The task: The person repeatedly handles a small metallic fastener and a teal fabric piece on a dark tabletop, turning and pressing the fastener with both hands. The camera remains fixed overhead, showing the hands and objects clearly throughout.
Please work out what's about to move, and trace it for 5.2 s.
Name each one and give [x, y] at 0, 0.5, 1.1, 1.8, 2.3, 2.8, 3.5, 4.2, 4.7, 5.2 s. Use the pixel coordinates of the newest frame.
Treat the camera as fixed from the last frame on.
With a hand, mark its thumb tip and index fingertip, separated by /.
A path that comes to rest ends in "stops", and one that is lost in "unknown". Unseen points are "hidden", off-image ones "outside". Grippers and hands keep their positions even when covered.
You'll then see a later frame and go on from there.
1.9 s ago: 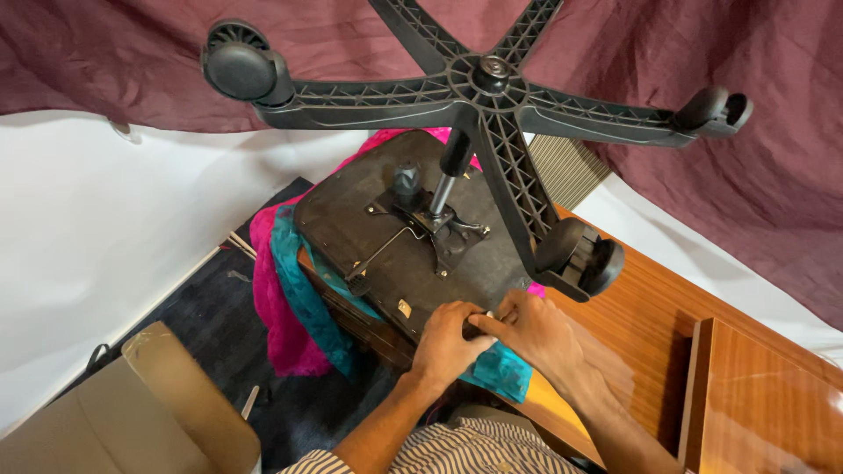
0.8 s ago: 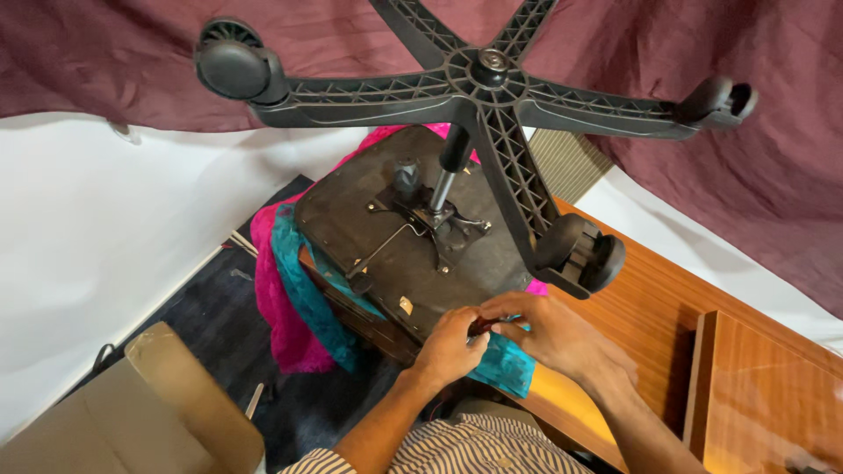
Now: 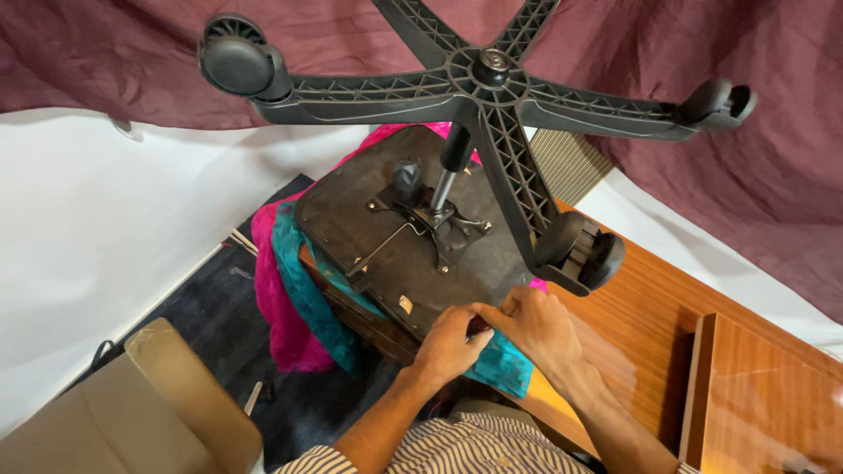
right hand: [482, 312]/[512, 317] [482, 326]/[489, 315] [486, 333]/[476, 315] [484, 330]/[484, 318] [486, 329]/[476, 313] [490, 327]/[481, 306] [493, 326]/[492, 313] [487, 327]/[487, 310] [491, 329]/[481, 312] [494, 313]/[500, 310]

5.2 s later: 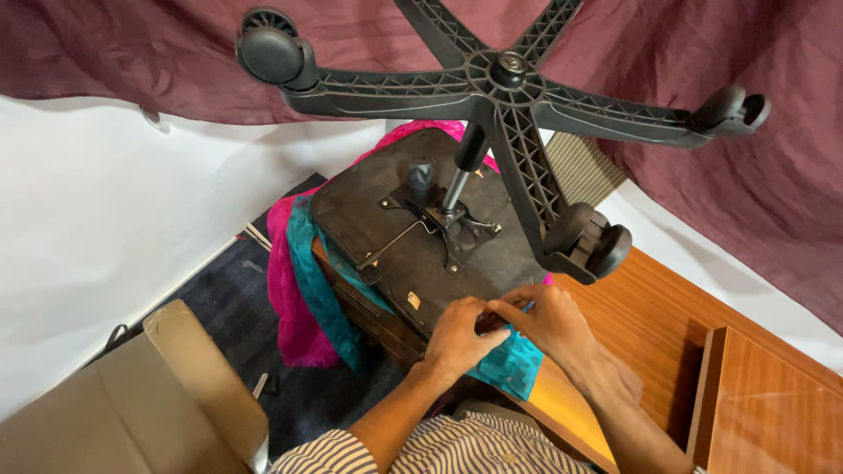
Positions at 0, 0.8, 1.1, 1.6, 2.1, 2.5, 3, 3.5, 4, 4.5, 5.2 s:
left hand: [501, 334]/[491, 319] [506, 335]/[498, 311] [501, 330]/[506, 305] [502, 335]/[496, 313] [501, 332]/[497, 307] [500, 330]/[496, 311] [498, 329]/[500, 304] [505, 339]/[500, 312] [501, 333]/[493, 311] [499, 327]/[496, 302] [490, 333]/[486, 305]
right hand: [501, 309]/[507, 308] [504, 316]/[512, 309] [496, 323]/[488, 303] [508, 321]/[520, 316] [498, 319]/[504, 300] [496, 320]/[498, 301] [502, 318]/[491, 300] [496, 318]/[496, 307] [501, 311]/[507, 303] [494, 319]/[493, 292] [492, 319]/[495, 304]

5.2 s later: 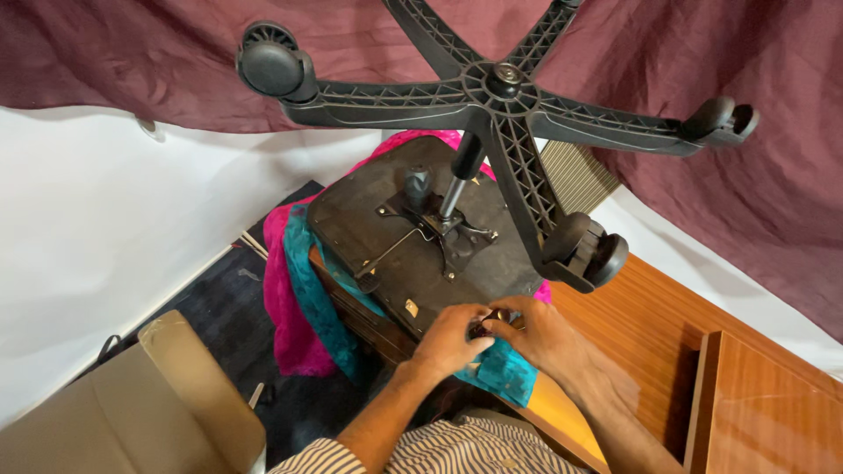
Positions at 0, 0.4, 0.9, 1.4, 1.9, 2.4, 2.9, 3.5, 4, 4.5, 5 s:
left hand: [487, 339]/[483, 311] [448, 420]/[435, 433] [426, 436]/[436, 441] [418, 448]/[430, 446] [422, 447]/[435, 445] [425, 448]/[437, 445] [421, 441]/[435, 440] [422, 445]/[434, 441] [416, 441]/[429, 437] [420, 420]/[432, 415] [416, 443]/[433, 441]

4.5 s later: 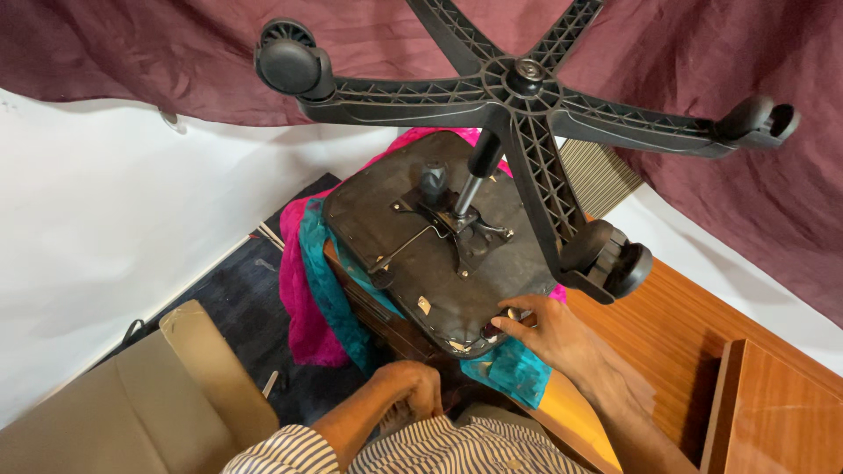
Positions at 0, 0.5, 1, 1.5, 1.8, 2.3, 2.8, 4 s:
left hand: [426, 416]/[438, 412] [420, 439]/[437, 438] [425, 440]/[444, 439] [433, 423]/[444, 422] [507, 374]/[485, 323] [506, 340]/[497, 322] [510, 346]/[508, 332] [508, 332]/[510, 310]
right hand: [496, 324]/[503, 306] [496, 323]/[504, 306] [498, 323]/[505, 306] [499, 324]/[506, 308] [494, 321]/[510, 310] [504, 322]/[518, 315] [517, 313]/[512, 304] [499, 329]/[492, 305]

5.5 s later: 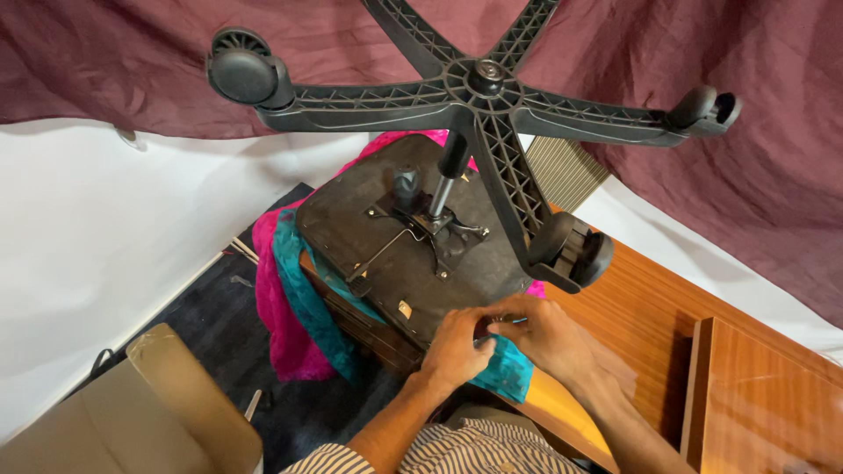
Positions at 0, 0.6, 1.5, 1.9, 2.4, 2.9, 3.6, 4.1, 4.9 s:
right hand: [487, 325]/[481, 308] [485, 323]/[484, 297] [483, 329]/[488, 313] [490, 323]/[500, 313] [485, 331]/[489, 306] [478, 332]/[468, 313] [481, 332]/[472, 312] [488, 330]/[497, 322] [485, 326]/[490, 314]

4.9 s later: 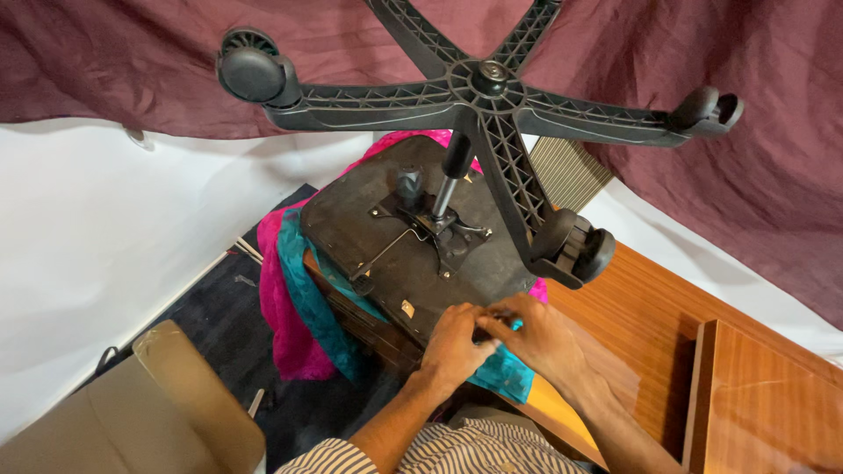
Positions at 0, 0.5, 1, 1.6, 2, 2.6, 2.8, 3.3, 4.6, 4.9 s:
right hand: [488, 324]/[492, 314] [481, 329]/[472, 305] [489, 328]/[500, 315] [483, 331]/[474, 311] [485, 327]/[476, 306] [483, 332]/[480, 304] [489, 334]/[499, 320] [487, 328]/[492, 309] [485, 335]/[478, 310] [483, 332]/[479, 307]

